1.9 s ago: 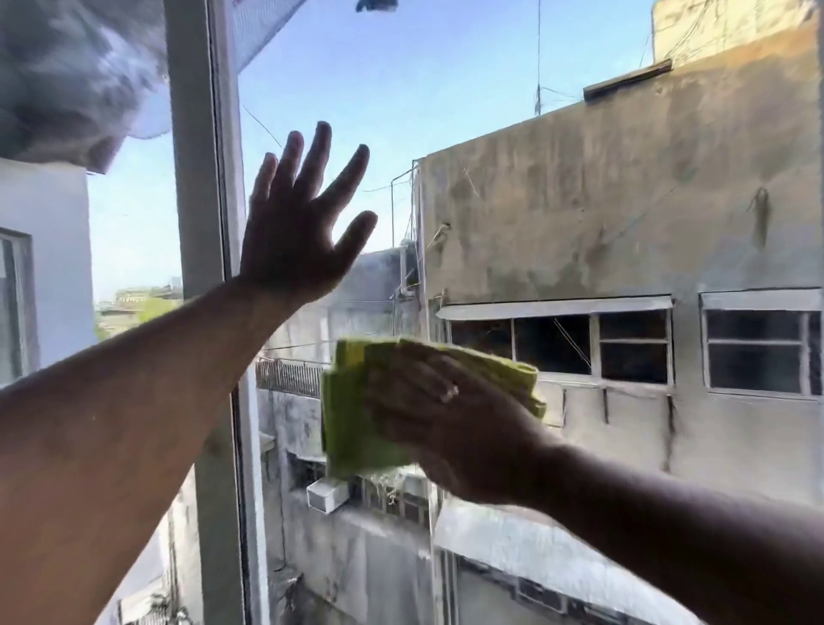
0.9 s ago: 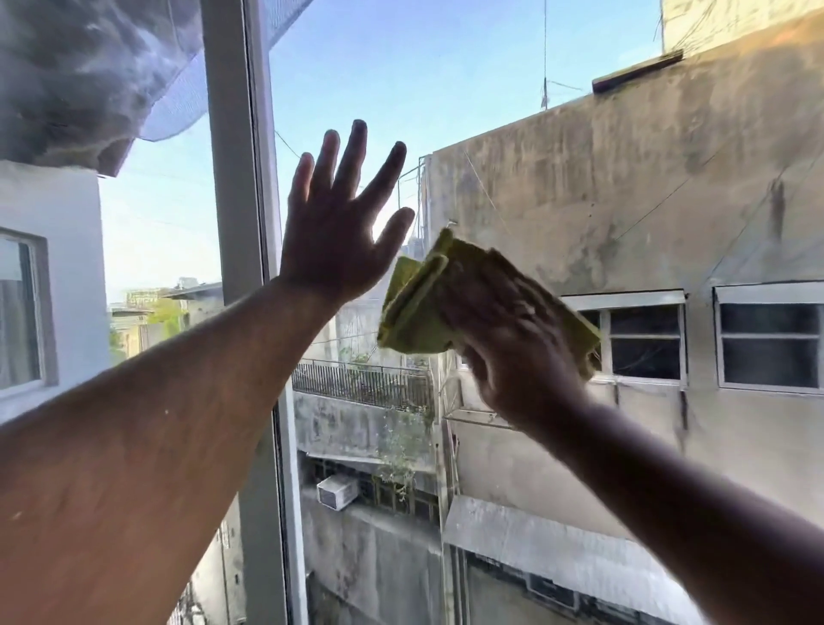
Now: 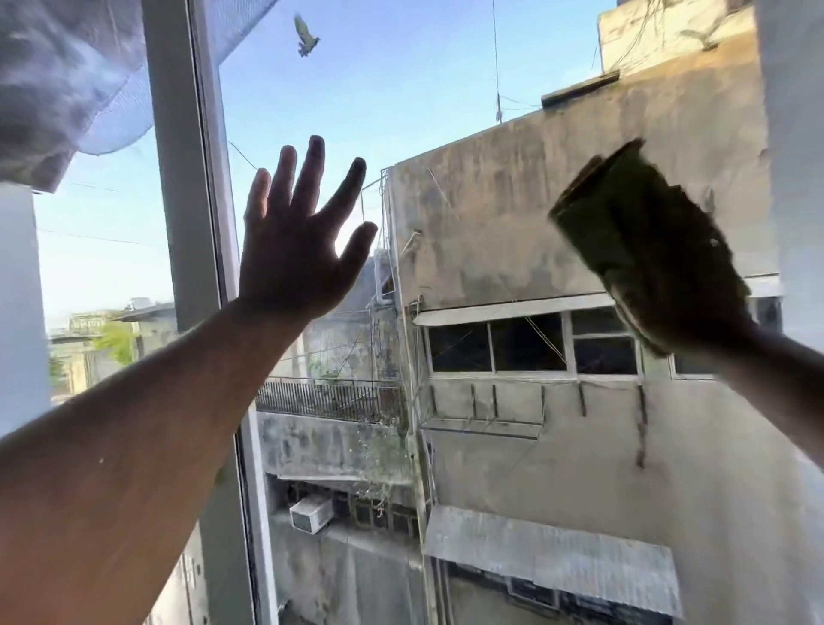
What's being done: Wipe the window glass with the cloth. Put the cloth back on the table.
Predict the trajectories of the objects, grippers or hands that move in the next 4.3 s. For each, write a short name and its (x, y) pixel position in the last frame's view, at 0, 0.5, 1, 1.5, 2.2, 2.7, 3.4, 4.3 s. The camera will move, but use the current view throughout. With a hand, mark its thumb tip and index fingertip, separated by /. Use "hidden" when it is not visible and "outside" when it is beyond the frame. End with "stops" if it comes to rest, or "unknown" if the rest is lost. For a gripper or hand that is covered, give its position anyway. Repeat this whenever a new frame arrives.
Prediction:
folded green cloth: (450, 378) (453, 414) (378, 319) (532, 289) (485, 383) (492, 371) (505, 449) hidden
left hand: (367, 224)/(352, 163) (364, 225)/(351, 163) (315, 195)/(306, 140) (394, 228)/(371, 155) (462, 239)/(452, 184) (449, 235)/(451, 190) (432, 443)/(428, 406) unknown

